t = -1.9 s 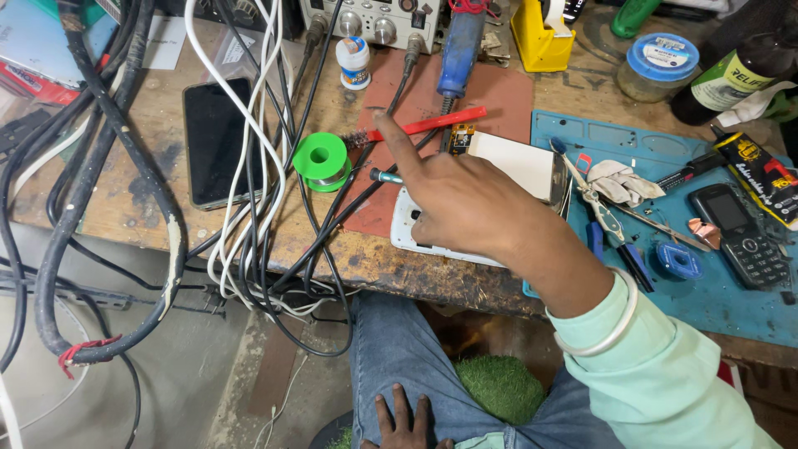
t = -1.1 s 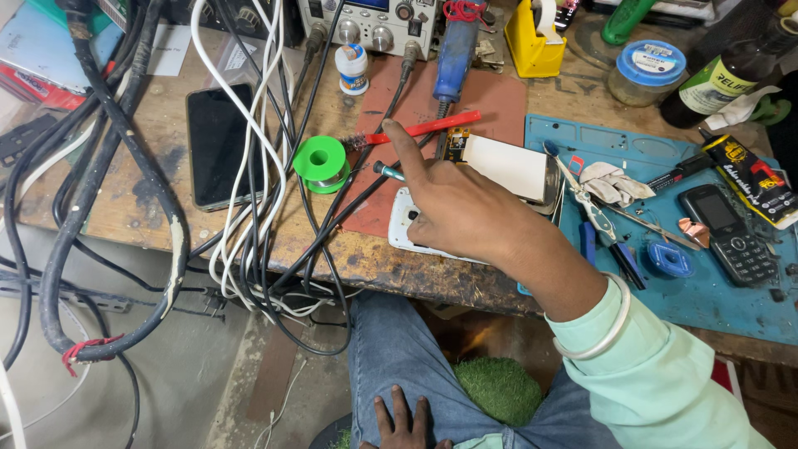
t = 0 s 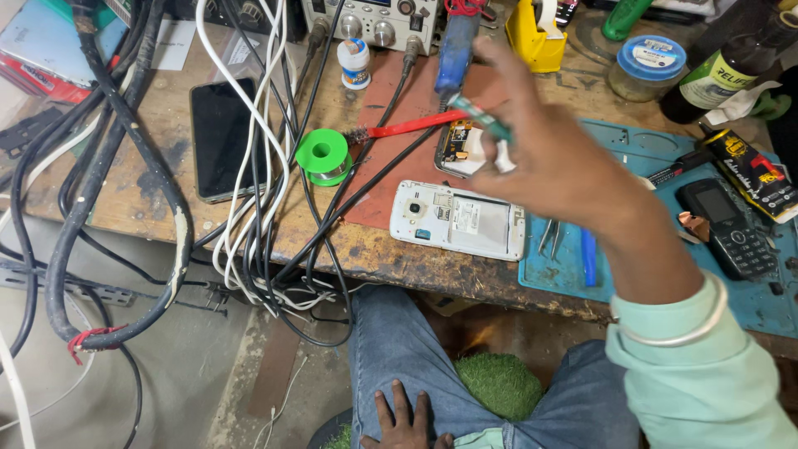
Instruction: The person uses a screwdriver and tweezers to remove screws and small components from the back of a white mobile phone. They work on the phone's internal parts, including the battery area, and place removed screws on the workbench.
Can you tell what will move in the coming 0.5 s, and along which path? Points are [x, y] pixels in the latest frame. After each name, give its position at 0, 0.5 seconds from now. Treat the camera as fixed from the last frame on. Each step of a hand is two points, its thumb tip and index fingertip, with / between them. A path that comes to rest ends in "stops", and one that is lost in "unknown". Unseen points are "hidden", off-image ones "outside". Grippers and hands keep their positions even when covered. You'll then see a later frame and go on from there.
green precision screwdriver: [486, 122] [581, 140]
right hand: [469, 181]/[475, 41] [567, 176]/[586, 77]

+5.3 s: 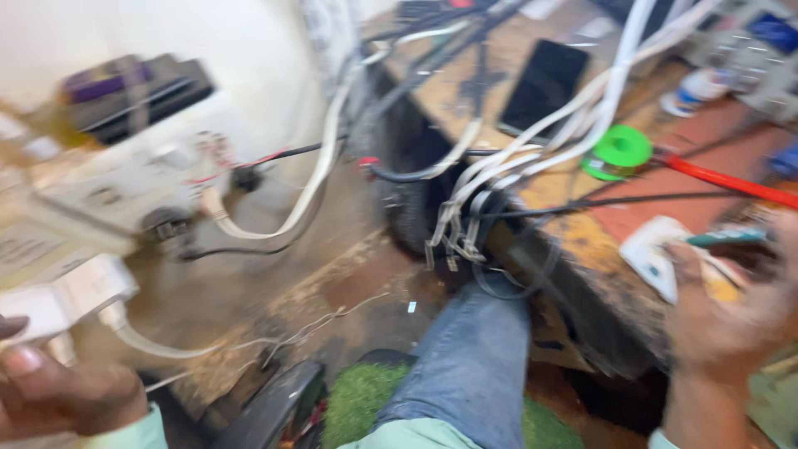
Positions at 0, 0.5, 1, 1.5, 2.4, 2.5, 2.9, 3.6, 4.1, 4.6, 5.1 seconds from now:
green precision screwdriver: hidden [684, 240] [661, 234] [663, 228] [675, 209] [676, 202] [683, 208] [672, 210] [683, 211] [694, 211] [705, 212]
left hand: [81, 337]/[58, 314] [610, 312]/[611, 234] [594, 268]/[609, 239] [599, 258]/[601, 243] [598, 233]/[593, 218] [602, 235]/[597, 214] [558, 255]/[577, 218] [550, 292]/[570, 222] [560, 295]/[574, 222] [555, 292]/[574, 220] [581, 308]/[588, 229]

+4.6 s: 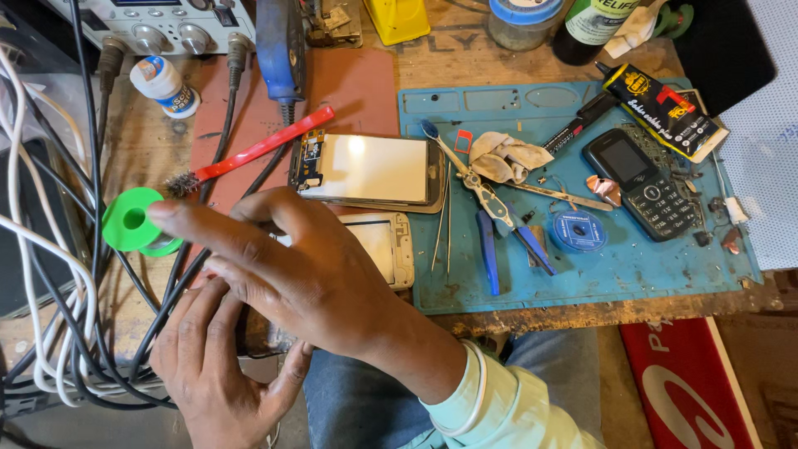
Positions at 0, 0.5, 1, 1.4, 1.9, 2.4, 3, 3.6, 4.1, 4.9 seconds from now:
green precision screwdriver: [246, 229] [253, 220] [266, 218] [336, 199] [494, 184] [562, 175] [447, 219] [375, 277] [358, 274] [365, 277]
metal tweezers: [443, 221] [443, 221] [443, 221] [443, 221] [468, 228] [502, 210] [381, 237] [366, 263] [345, 254] [358, 257]
left hand: [304, 337]/[237, 280] [330, 329]/[254, 277] [335, 327]/[259, 275] [326, 321]/[258, 273] [324, 323]/[258, 275] [327, 324]/[260, 276] [330, 321]/[266, 275] unknown
right hand: [225, 281]/[197, 223] [256, 256]/[247, 177] [266, 252]/[261, 166] [327, 219]/[350, 114] [463, 213]/[494, 189] [501, 213]/[494, 177] [401, 229]/[401, 228] [344, 284]/[339, 253] [330, 280]/[328, 245] [336, 280]/[343, 249]

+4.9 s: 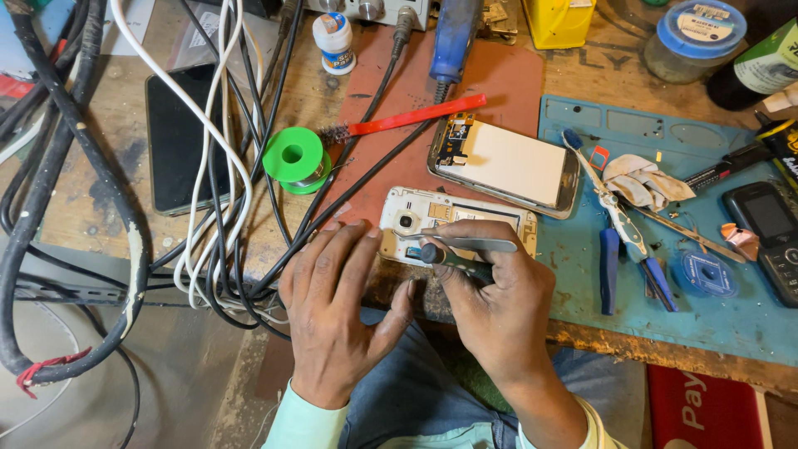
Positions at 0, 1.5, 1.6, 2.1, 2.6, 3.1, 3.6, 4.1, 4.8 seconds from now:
green precision screwdriver: [464, 263] [654, 205] [658, 204] [690, 272] [529, 269] [571, 252] [470, 155] [412, 148] hidden
metal tweezers: [464, 242] [654, 189] [654, 191] [661, 245] [505, 237] [518, 235] [529, 247] stops
left hand: [408, 284]/[371, 230] [405, 280]/[376, 237] [405, 280]/[376, 238] [408, 279]/[372, 236] [413, 282]/[368, 236] [413, 281]/[373, 239] [407, 276]/[380, 236] stops
right hand: [433, 258]/[450, 230] [609, 186]/[640, 179] [610, 186]/[641, 178] [627, 242]/[647, 233] [513, 267]/[525, 234] [552, 269]/[562, 225] [454, 180]/[520, 112] [381, 153]/[419, 103] [414, 151]/[419, 144]

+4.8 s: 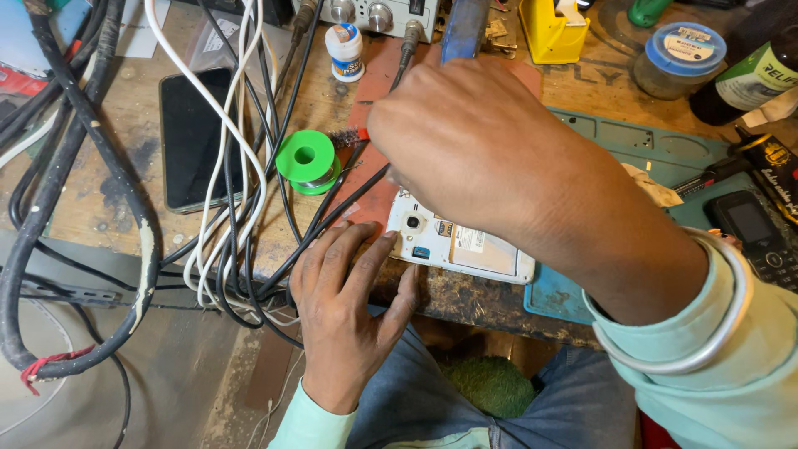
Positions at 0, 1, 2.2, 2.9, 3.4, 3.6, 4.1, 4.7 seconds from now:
green precision screwdriver: hidden [419, 157] [406, 169] [406, 124] [406, 151] [419, 141] [411, 123] [408, 129]
right hand: [421, 155]/[426, 148] [416, 168]/[415, 116] [407, 180]/[414, 136] [395, 140]/[390, 77] [391, 176]/[414, 97] [404, 160]/[426, 84] [398, 150]/[415, 60] [399, 159]/[425, 64]

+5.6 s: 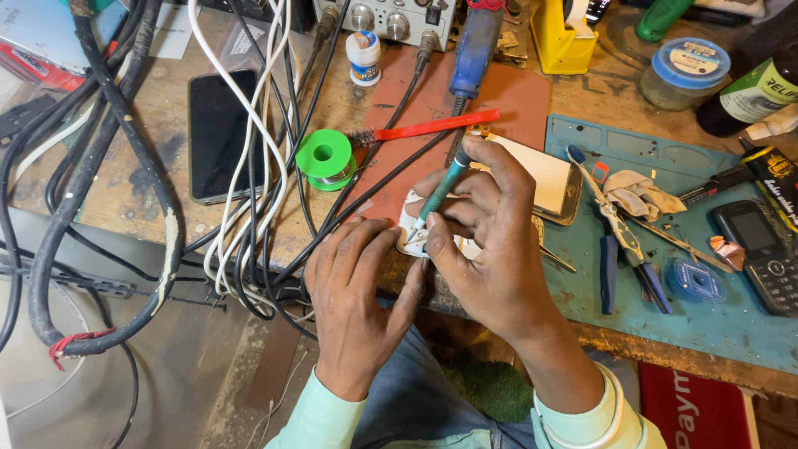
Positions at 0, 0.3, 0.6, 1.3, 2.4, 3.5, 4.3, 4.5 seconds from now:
green precision screwdriver: [440, 192] [435, 192] [430, 187] [409, 202] [416, 194] [418, 181] [427, 194] hidden
right hand: [428, 223]/[471, 145] [425, 221]/[465, 153] [415, 221]/[449, 150] [387, 219]/[417, 166] [403, 224]/[434, 165] [407, 207]/[436, 150] [423, 214]/[439, 176] [424, 207]/[429, 185]

